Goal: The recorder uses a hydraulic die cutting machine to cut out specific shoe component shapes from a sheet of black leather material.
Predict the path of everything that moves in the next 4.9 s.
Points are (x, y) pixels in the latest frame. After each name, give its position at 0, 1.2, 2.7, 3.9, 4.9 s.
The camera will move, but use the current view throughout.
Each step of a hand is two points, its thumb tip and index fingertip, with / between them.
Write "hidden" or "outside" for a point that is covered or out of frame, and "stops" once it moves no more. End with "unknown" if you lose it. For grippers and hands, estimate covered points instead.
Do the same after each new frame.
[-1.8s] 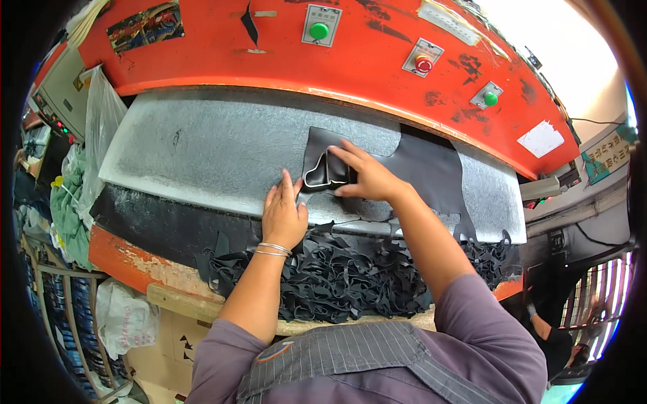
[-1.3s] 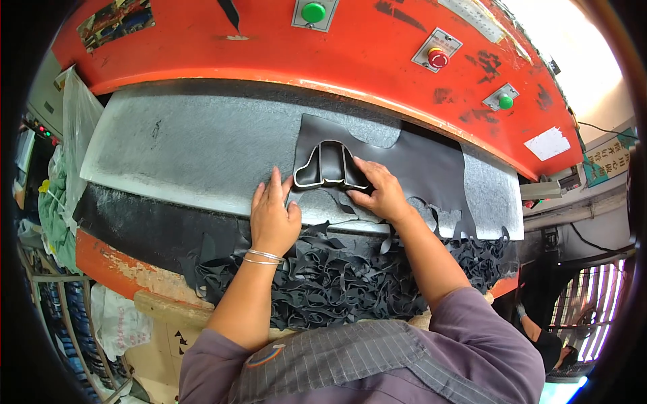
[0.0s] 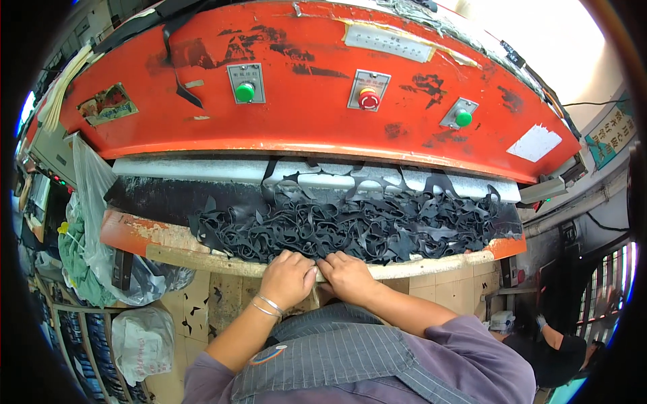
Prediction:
metal cutting die: hidden (335, 112) (341, 123) (346, 112) (374, 112)
left hand: (314, 271)/(310, 268) (297, 150)/(293, 131) (272, 58)/(267, 67) (310, 148)/(305, 140) (310, 133)/(331, 141)
right hand: (325, 287)/(321, 265) (352, 115)/(353, 107) (454, 71)/(475, 72) (323, 150)/(331, 123) (357, 155)/(344, 145)

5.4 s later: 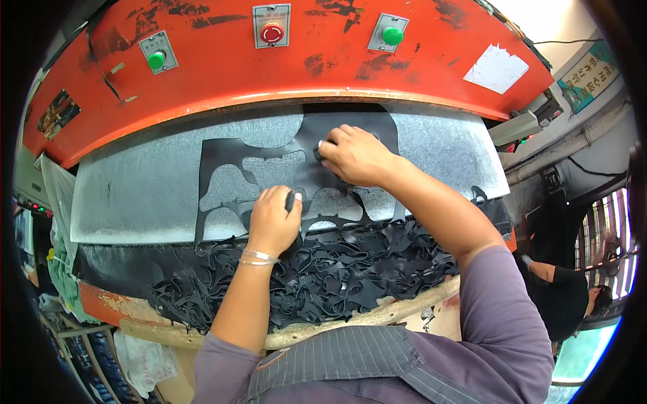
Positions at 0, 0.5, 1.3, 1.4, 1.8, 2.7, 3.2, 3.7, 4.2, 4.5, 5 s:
metal cutting die: (332, 157) (341, 170) (329, 169) (328, 172) (331, 169) hidden hidden (331, 169) (365, 145) (374, 162) (383, 159)
stack of cut black leather pieces: (289, 214) (293, 214) (295, 217) (291, 219) (293, 217) (143, 218) (292, 336) (292, 251) (304, 208) (334, 201) (330, 200)
left hand: (297, 199)/(290, 199) (305, 206)/(297, 202) (305, 204)/(298, 191) (304, 206)/(297, 197) (305, 204)/(297, 201) (129, 186)/(134, 196) (329, 335)/(323, 329) (310, 249)/(300, 244) (318, 201)/(309, 188) (353, 175)/(340, 164) (349, 176)/(341, 172)
right hand: (332, 165)/(331, 156) (337, 138)/(333, 132) (356, 172)/(360, 167) (356, 189)/(358, 165) (360, 196)/(359, 168) (435, 150)/(445, 147) (336, 330)/(332, 321) (313, 185)/(310, 181) (389, 129)/(387, 125) (393, 149)/(400, 146) (387, 190)/(408, 142)

